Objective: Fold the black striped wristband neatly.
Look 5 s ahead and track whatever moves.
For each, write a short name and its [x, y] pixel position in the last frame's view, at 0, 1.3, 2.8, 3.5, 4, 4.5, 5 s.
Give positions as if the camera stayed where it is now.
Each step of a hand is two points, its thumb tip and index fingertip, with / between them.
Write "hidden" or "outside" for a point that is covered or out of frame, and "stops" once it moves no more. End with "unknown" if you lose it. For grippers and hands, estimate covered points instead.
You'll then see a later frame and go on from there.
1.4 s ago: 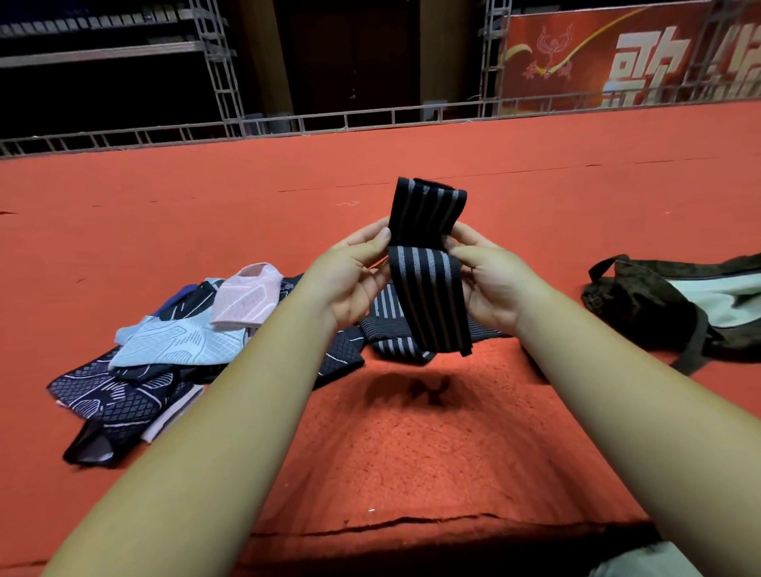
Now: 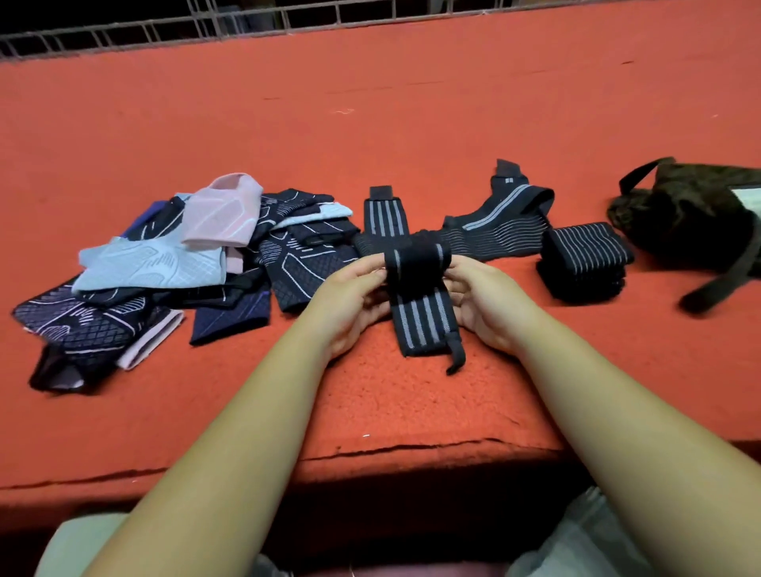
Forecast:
black wristband with wide gray stripes: [421, 292] [456, 288] [670, 323] [702, 312] stops
black band with thin white pinstripes: [476, 243] [476, 243] [476, 243] [467, 245] [434, 237] [424, 231] [397, 206]
left hand: [387, 279]/[403, 260] [438, 282]/[437, 287] [616, 331]/[626, 315] [397, 260]/[395, 252] [372, 257]/[382, 246] [378, 229]/[386, 230] [340, 182]/[350, 184]
right hand: [439, 274]/[420, 266] [466, 275]/[482, 259] [681, 296]/[682, 285] [499, 249]/[488, 240] [451, 257]/[444, 244] [410, 262]/[423, 236] [427, 263]/[434, 235]

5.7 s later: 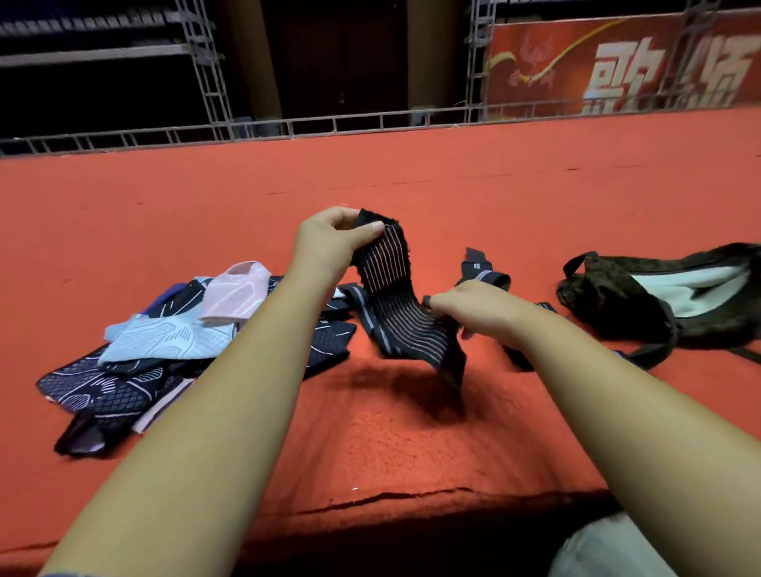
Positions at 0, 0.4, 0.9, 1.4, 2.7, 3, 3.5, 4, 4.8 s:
black band with thin white pinstripes: [404, 312] [418, 319] [419, 326] [430, 340] [417, 332] [413, 334] [413, 334] [408, 334] [407, 348]
left hand: [378, 234]/[369, 228] [391, 227]/[387, 226] [391, 243]/[393, 237] [418, 291]/[424, 274] [386, 285]/[391, 269] [381, 278]/[388, 277] [393, 283]/[393, 276] [389, 280]/[389, 280] [382, 328]/[388, 317]
right hand: [432, 310]/[447, 327] [405, 268]/[398, 287] [412, 268]/[401, 280] [436, 275]/[414, 271] [430, 283]/[416, 267] [441, 291]/[415, 282] [425, 275]/[419, 283] [415, 292]/[409, 305] [425, 331]/[411, 318]

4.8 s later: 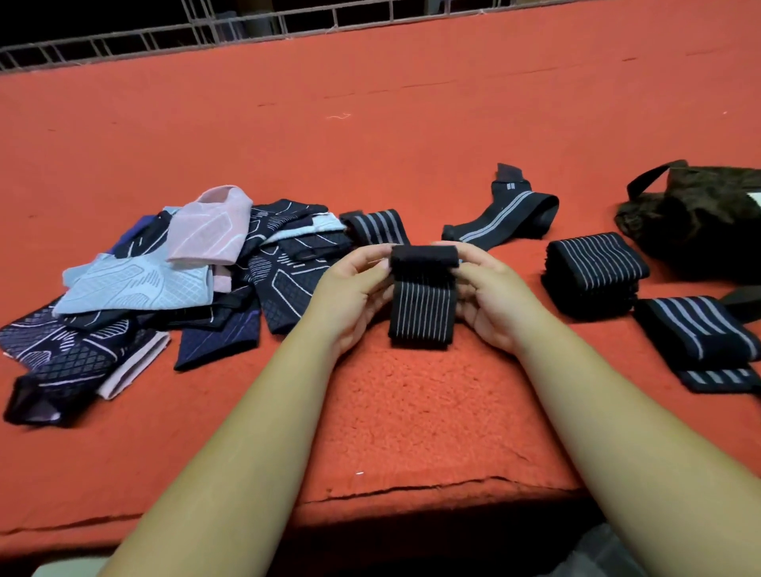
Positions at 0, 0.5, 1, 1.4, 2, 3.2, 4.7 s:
black band with thin white pinstripes: [423, 294] [430, 296] [427, 286] [422, 270] [428, 280] [589, 191] hidden
black wristband with wide gray stripes: [378, 230] [378, 230] [378, 230] [378, 230] [378, 230] [378, 230] [409, 267]
left hand: [391, 270]/[399, 256] [399, 276]/[398, 260] [403, 277]/[402, 264] [395, 274]/[396, 252] [403, 282]/[401, 264] [557, 195]/[543, 183] [425, 271]/[390, 271]
right hand: [446, 273]/[428, 256] [443, 275]/[437, 242] [443, 265]/[440, 251] [441, 273]/[429, 253] [446, 280]/[439, 244] [634, 186]/[637, 171] [473, 232]/[463, 238]

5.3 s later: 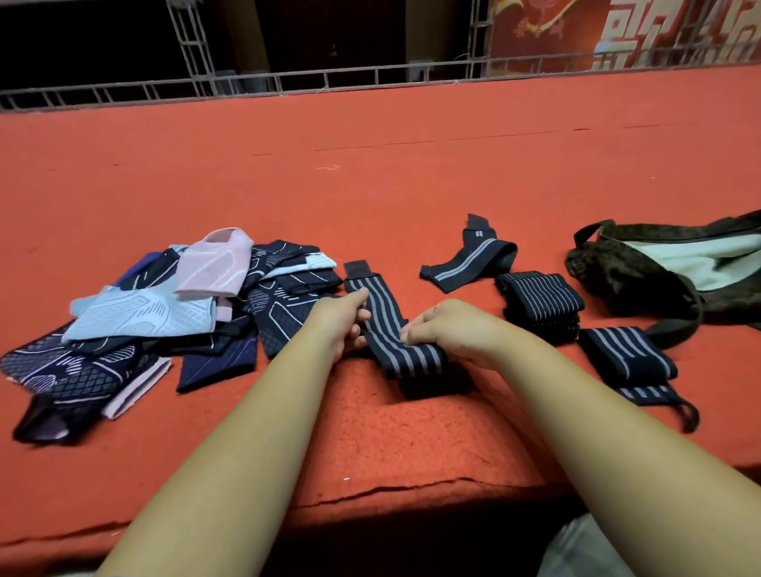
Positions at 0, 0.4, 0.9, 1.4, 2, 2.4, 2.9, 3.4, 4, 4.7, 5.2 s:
black wristband with wide gray stripes: [395, 333] [408, 370] [410, 368] [410, 365] [412, 364] [414, 362] [412, 353] [405, 339] [408, 328] [407, 343] [395, 333]
left hand: [365, 295]/[367, 305] [374, 332]/[367, 343] [370, 296]/[362, 298] [370, 278]/[381, 273] [378, 277]/[380, 268] [380, 283]/[373, 266] [388, 296]/[380, 283] [376, 286]/[369, 278] [375, 292]/[375, 280] [381, 287]/[380, 287] [367, 272]/[362, 274]
right hand: [401, 342]/[404, 346] [420, 307]/[426, 323] [394, 293]/[400, 300] [412, 281]/[398, 273] [416, 279]/[399, 269] [408, 271]/[398, 267] [405, 275]/[404, 253] [395, 285]/[393, 288] [408, 286]/[393, 274] [409, 277]/[404, 272] [388, 300]/[386, 301]

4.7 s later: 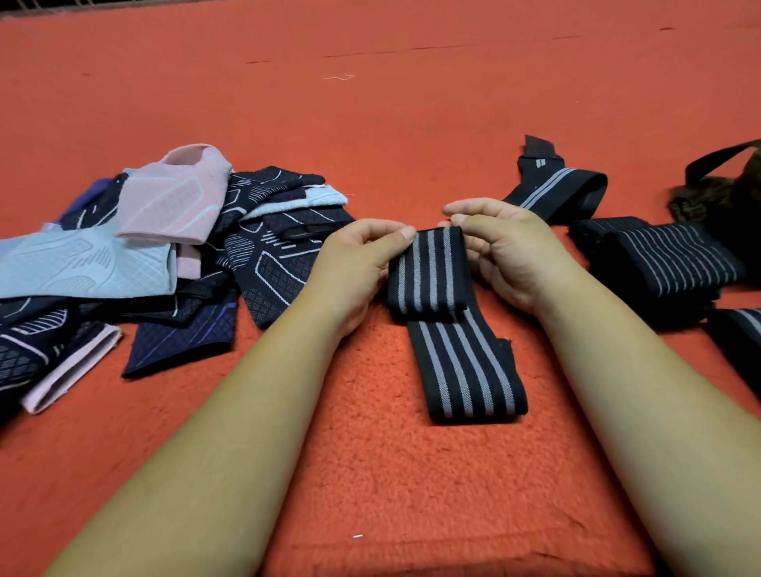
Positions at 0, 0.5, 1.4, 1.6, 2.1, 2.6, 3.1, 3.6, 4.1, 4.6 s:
black wristband with wide gray stripes: [446, 319] [430, 304] [446, 276] [445, 274] [435, 255] [435, 252] [442, 266] [423, 251] [428, 225] [433, 229]
left hand: [411, 236]/[409, 236] [392, 212]/[384, 216] [415, 222]/[415, 224] [418, 238]/[418, 225] [402, 226]/[414, 211] [394, 229]/[401, 205] [407, 215]/[427, 217] [391, 211]/[397, 194] [400, 227]/[398, 200] [398, 213]/[411, 216]
right hand: [452, 222]/[445, 215] [422, 256]/[417, 257] [442, 215]/[435, 218] [442, 210]/[438, 221] [446, 222]/[434, 221] [447, 226]/[430, 202] [449, 224]/[441, 197] [431, 232]/[423, 252] [449, 221]/[432, 192] [449, 218]/[445, 192]

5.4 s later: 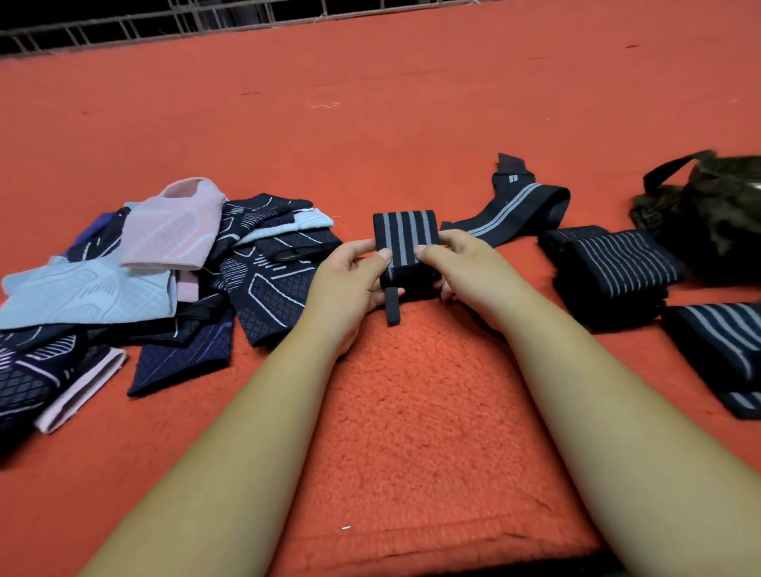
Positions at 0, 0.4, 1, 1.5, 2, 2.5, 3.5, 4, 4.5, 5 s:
black wristband with wide gray stripes: [407, 246] [417, 254] [507, 283] [500, 281] stops
black wrist wrap with gray center stripe: [516, 206] [516, 206] [516, 206] [516, 206] [517, 196] [459, 162] [368, 361] [384, 357] [388, 342] [356, 285]
left hand: [387, 255]/[386, 247] [398, 258]/[395, 251] [484, 299]/[480, 295] [427, 251]/[462, 247] [444, 241]/[476, 238] [393, 146]/[421, 124] [353, 262]/[366, 265] [412, 235]/[399, 224] [390, 198]/[394, 195] [316, 13]/outside
right hand: [419, 248]/[417, 246] [423, 254]/[433, 251] [520, 280]/[537, 275] [530, 250]/[524, 240] [542, 226]/[536, 225] [503, 183]/[519, 126] [420, 313]/[418, 342] [446, 237]/[466, 234] [425, 212]/[434, 206] [418, 44]/outside

